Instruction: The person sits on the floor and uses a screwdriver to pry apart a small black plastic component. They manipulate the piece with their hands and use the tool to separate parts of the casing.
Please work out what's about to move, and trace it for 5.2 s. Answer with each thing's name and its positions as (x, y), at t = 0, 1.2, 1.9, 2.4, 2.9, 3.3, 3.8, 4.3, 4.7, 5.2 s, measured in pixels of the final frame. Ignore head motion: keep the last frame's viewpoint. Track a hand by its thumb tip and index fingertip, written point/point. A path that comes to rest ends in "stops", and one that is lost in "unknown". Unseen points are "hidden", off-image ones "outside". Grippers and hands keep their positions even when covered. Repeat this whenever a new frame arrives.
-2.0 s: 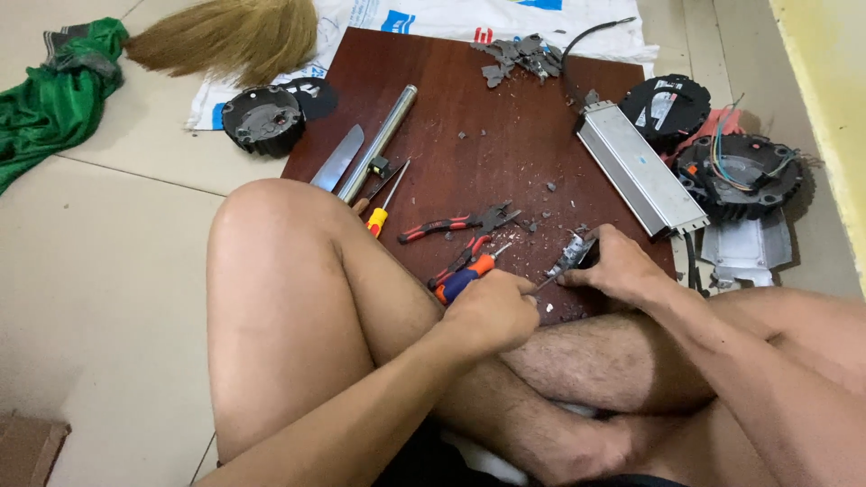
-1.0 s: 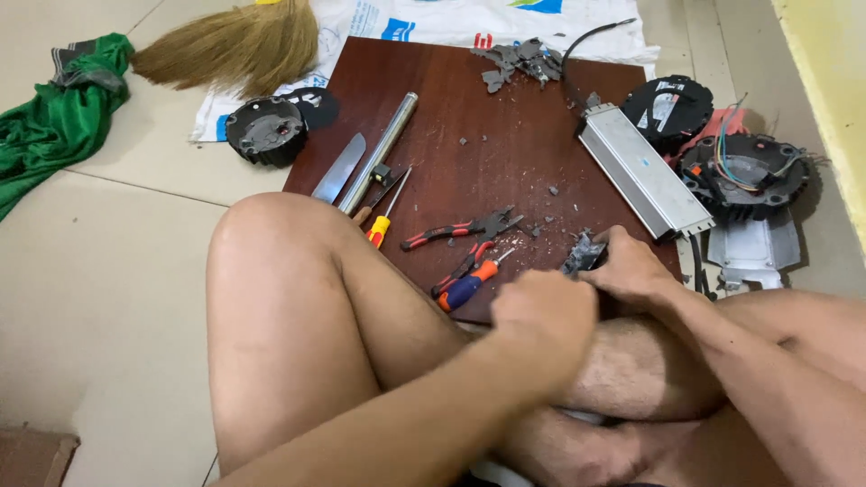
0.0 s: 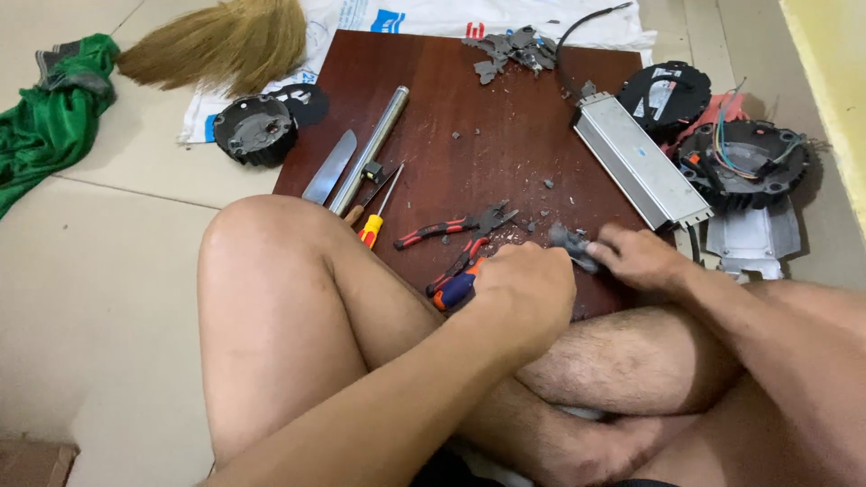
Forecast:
small black plastic component: (574, 248) (576, 269) (574, 241) (582, 243) (575, 250) (612, 219) (630, 229) (615, 226) (602, 231) (605, 230)
thin screwdriver with translucent blue handle: hidden (605, 256) hidden hidden (518, 283) (514, 239) (544, 268) stops
yellow and red screwdriver: (379, 212) (379, 212) (379, 212) (379, 212) (379, 212) (379, 212) (379, 212) (424, 197) (574, 264) (580, 270)
left hand: (539, 290)/(542, 292) (566, 226)/(561, 225) (553, 284)/(551, 288) (553, 287)/(552, 288) (520, 284)/(530, 288) (498, 267)/(506, 257) (488, 260)/(477, 251) (419, 211)/(412, 217) (572, 281)/(572, 273) (579, 290)/(570, 280)
right hand: (585, 245)/(595, 257) (585, 270)/(590, 289) (580, 263)/(587, 277) (582, 266)/(592, 277) (575, 268)/(586, 282) (619, 235)/(621, 218) (637, 241)/(625, 233) (623, 230)/(616, 227) (615, 233)/(606, 230) (618, 232)/(608, 230)

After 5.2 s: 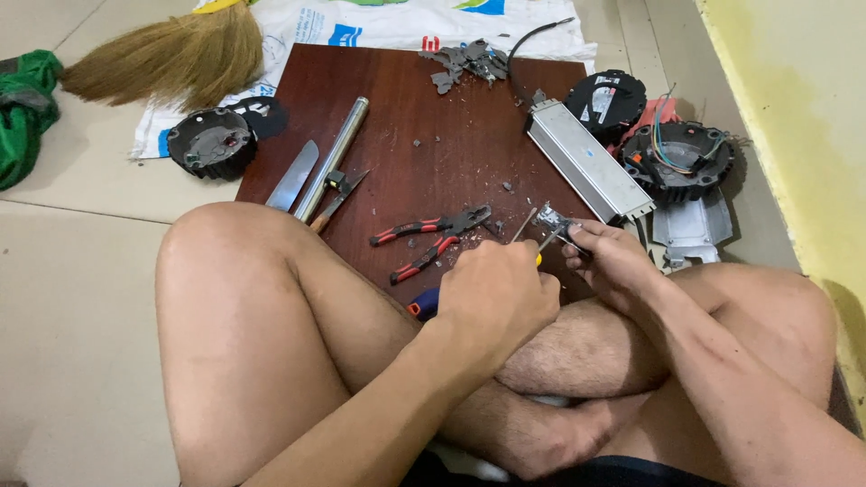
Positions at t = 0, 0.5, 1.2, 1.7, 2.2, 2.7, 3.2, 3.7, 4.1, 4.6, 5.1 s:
yellow and red screwdriver: (533, 261) (529, 258) (525, 273) (528, 278) (513, 268) (517, 281) (531, 272) (521, 271) (521, 283) (526, 277) (511, 267)
left hand: (532, 280)/(526, 272) (515, 252)/(523, 273) (514, 265)/(525, 285) (513, 266)/(524, 302) (503, 293)/(503, 265) (526, 302)/(497, 282) (521, 272)/(534, 286) (510, 295)/(511, 266) (514, 271)/(521, 293) (524, 272)/(525, 294) (508, 292)/(495, 274)
right hand: (570, 227)/(561, 226) (582, 227)/(576, 218) (578, 237)/(567, 224) (581, 238)/(567, 224) (578, 240)/(567, 226) (577, 238)/(564, 227) (582, 238)/(571, 225) (578, 242)/(566, 229) (577, 241)/(565, 227) (584, 241)/(571, 226) (576, 238)/(564, 226)

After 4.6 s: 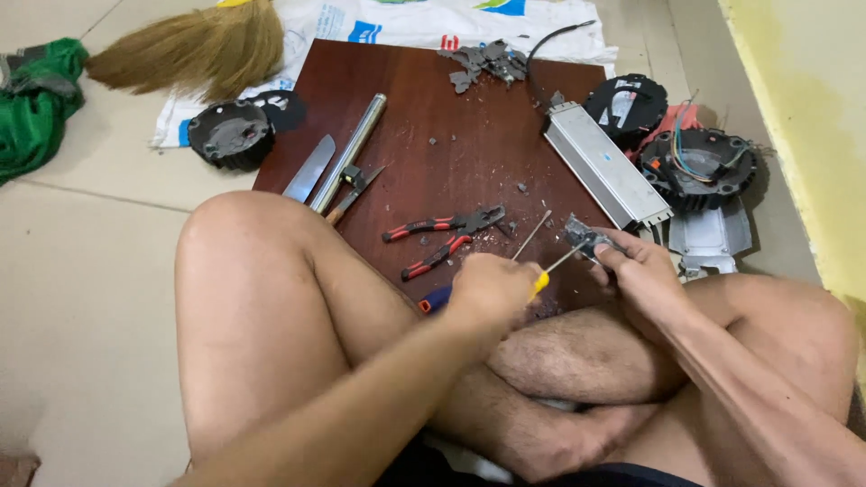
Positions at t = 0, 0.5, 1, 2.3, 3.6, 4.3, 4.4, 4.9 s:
small black plastic component: (583, 237) (580, 236) (587, 234) (590, 232) (603, 235) (626, 242) (639, 260) (630, 271)
yellow and red screwdriver: (540, 279) (525, 267) (534, 266) (541, 263) (547, 283) (565, 299) (581, 300) (566, 320)
left hand: (539, 274)/(538, 296) (522, 293)/(509, 274) (533, 289)/(512, 269) (542, 277)/(521, 281) (518, 269)/(524, 295) (544, 287)/(550, 313) (570, 293)/(556, 307) (563, 304)/(575, 326)
right hand: (599, 245)/(586, 230) (592, 242)/(579, 230) (600, 241)/(589, 227) (604, 238)/(592, 225) (611, 248)/(602, 229) (641, 259)/(637, 232) (649, 272)/(639, 250) (648, 277)/(641, 249)

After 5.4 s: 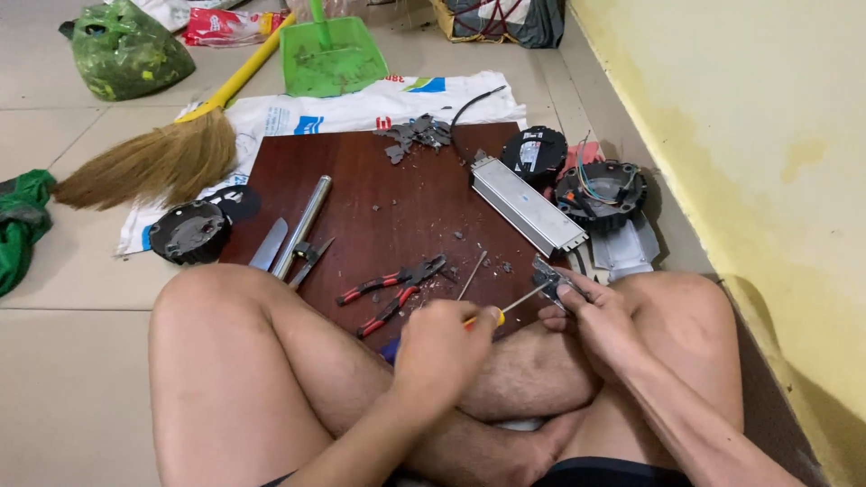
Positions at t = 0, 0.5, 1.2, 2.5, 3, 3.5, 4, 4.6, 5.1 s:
yellow and red screwdriver: (497, 315) (490, 281) (494, 298) (493, 289) (479, 299) (486, 310) (486, 300) (486, 303) (484, 296)
left hand: (493, 314)/(479, 328) (488, 296)/(481, 290) (486, 317)/(487, 302) (484, 305)/(482, 299) (489, 314)/(469, 304) (481, 300)/(490, 320) (480, 291)/(475, 304) (483, 305)/(474, 310) (479, 309)/(470, 298)

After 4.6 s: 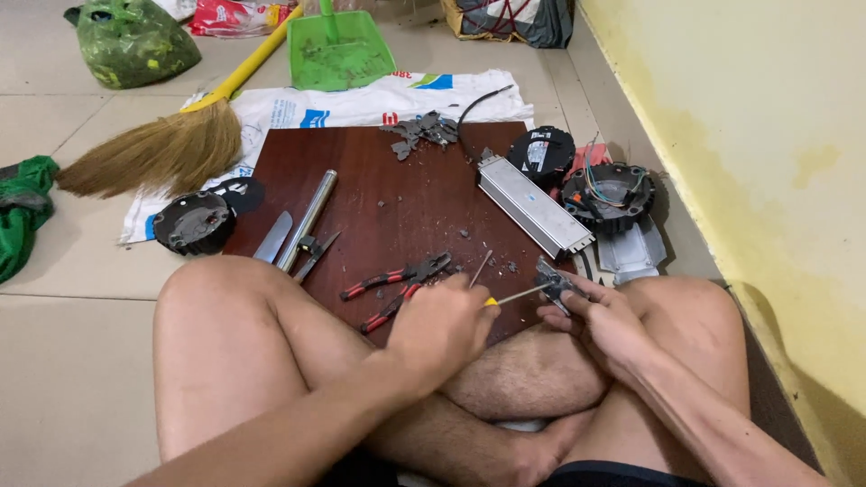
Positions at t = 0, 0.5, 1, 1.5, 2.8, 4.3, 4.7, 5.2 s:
small black plastic component: (555, 284) (552, 285) (550, 281) (549, 283) (503, 296) stops
thin screwdriver with translucent blue handle: (472, 283) (472, 283) (472, 283) (472, 283) (432, 331) (420, 322) stops
yellow and red screwdriver: (491, 303) (490, 295) (461, 296) (422, 266) (392, 251) stops
left hand: (488, 304)/(479, 309) (484, 309)/(474, 298) (467, 296)/(461, 310) (429, 299)/(420, 282) (447, 330)/(462, 327) (435, 317)/(445, 320) (430, 323)/(444, 330) (433, 330)/(442, 336)
right hand: (562, 292)/(554, 271) (559, 292)/(553, 273) (560, 287)/(552, 277) (553, 286)/(547, 280) (511, 295)/(508, 294) (505, 290)/(518, 278) (501, 314)/(506, 292) (500, 312)/(506, 285)

